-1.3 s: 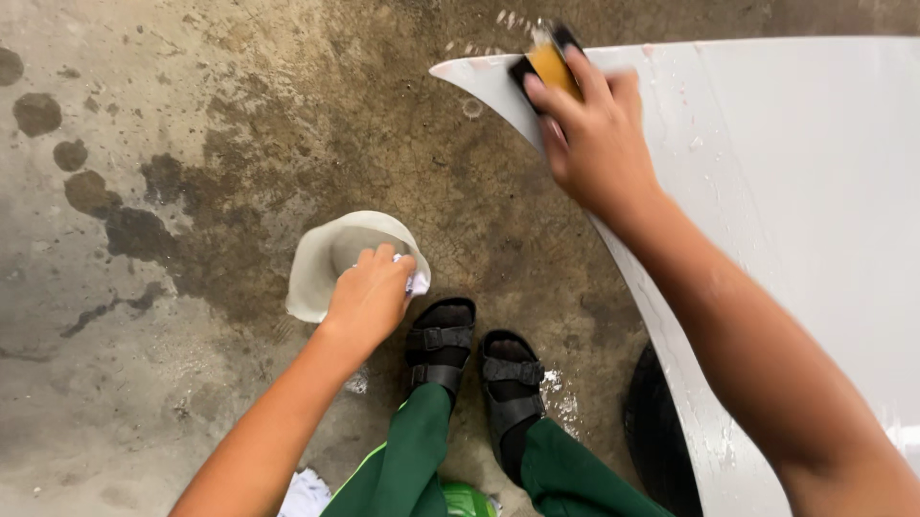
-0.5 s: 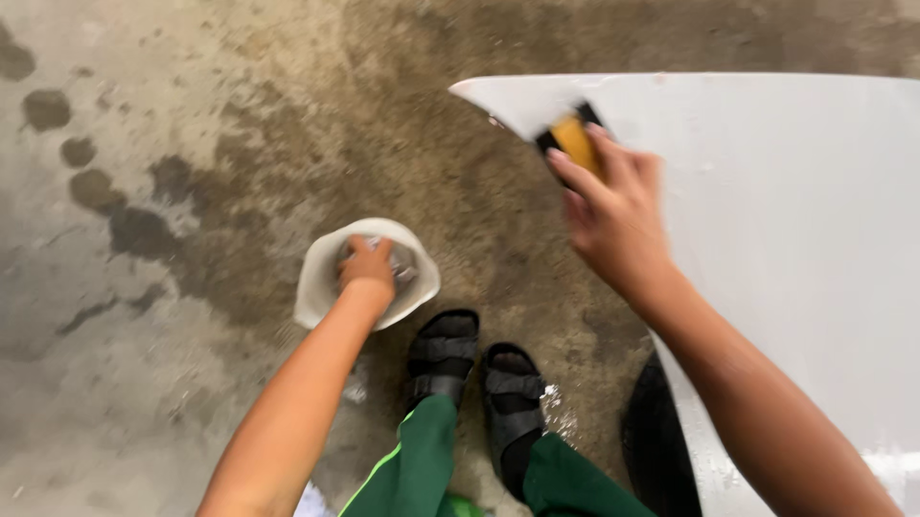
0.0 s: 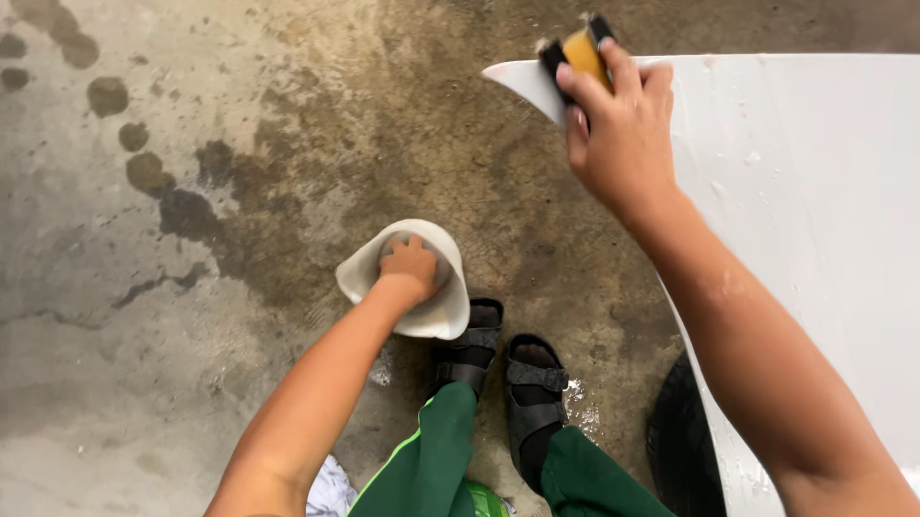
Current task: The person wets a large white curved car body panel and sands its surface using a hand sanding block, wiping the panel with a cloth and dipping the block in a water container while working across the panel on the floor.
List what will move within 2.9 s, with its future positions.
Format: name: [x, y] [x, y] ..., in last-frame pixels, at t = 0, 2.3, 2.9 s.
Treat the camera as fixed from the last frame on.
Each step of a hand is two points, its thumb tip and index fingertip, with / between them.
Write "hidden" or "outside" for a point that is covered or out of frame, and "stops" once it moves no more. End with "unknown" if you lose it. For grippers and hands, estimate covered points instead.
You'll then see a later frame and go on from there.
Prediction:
black and yellow sanding block: [581, 57] [524, 57] [623, 119]
white plastic water container: [407, 279] [410, 285] [430, 285]
left hand: [428, 275]/[433, 255] [430, 265]/[428, 255] [401, 251]/[378, 246]
right hand: [570, 110]/[556, 69] [517, 93]/[489, 43] [616, 181]/[602, 142]

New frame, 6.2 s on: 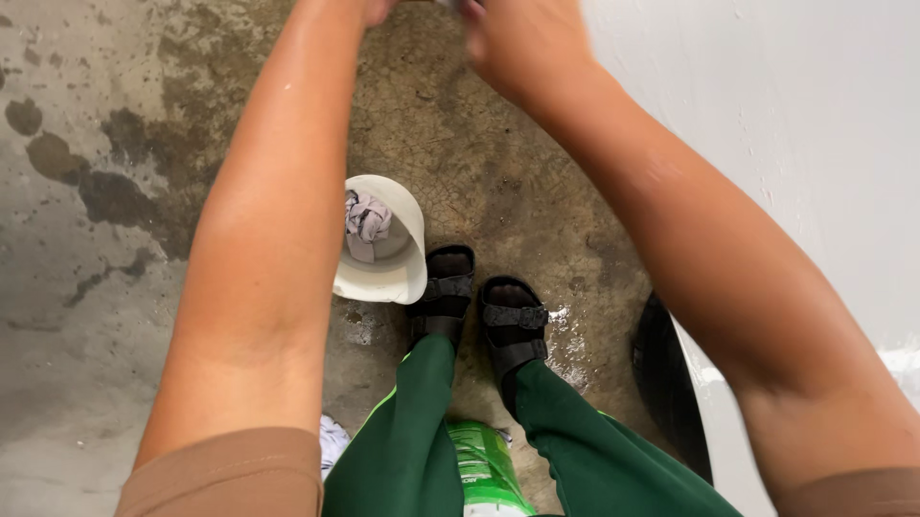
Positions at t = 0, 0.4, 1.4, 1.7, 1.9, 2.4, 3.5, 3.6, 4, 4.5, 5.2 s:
black and yellow sanding block: hidden [692, 248] [710, 294] outside outside [744, 342] [778, 243] [776, 140] [787, 499] [833, 400] outside

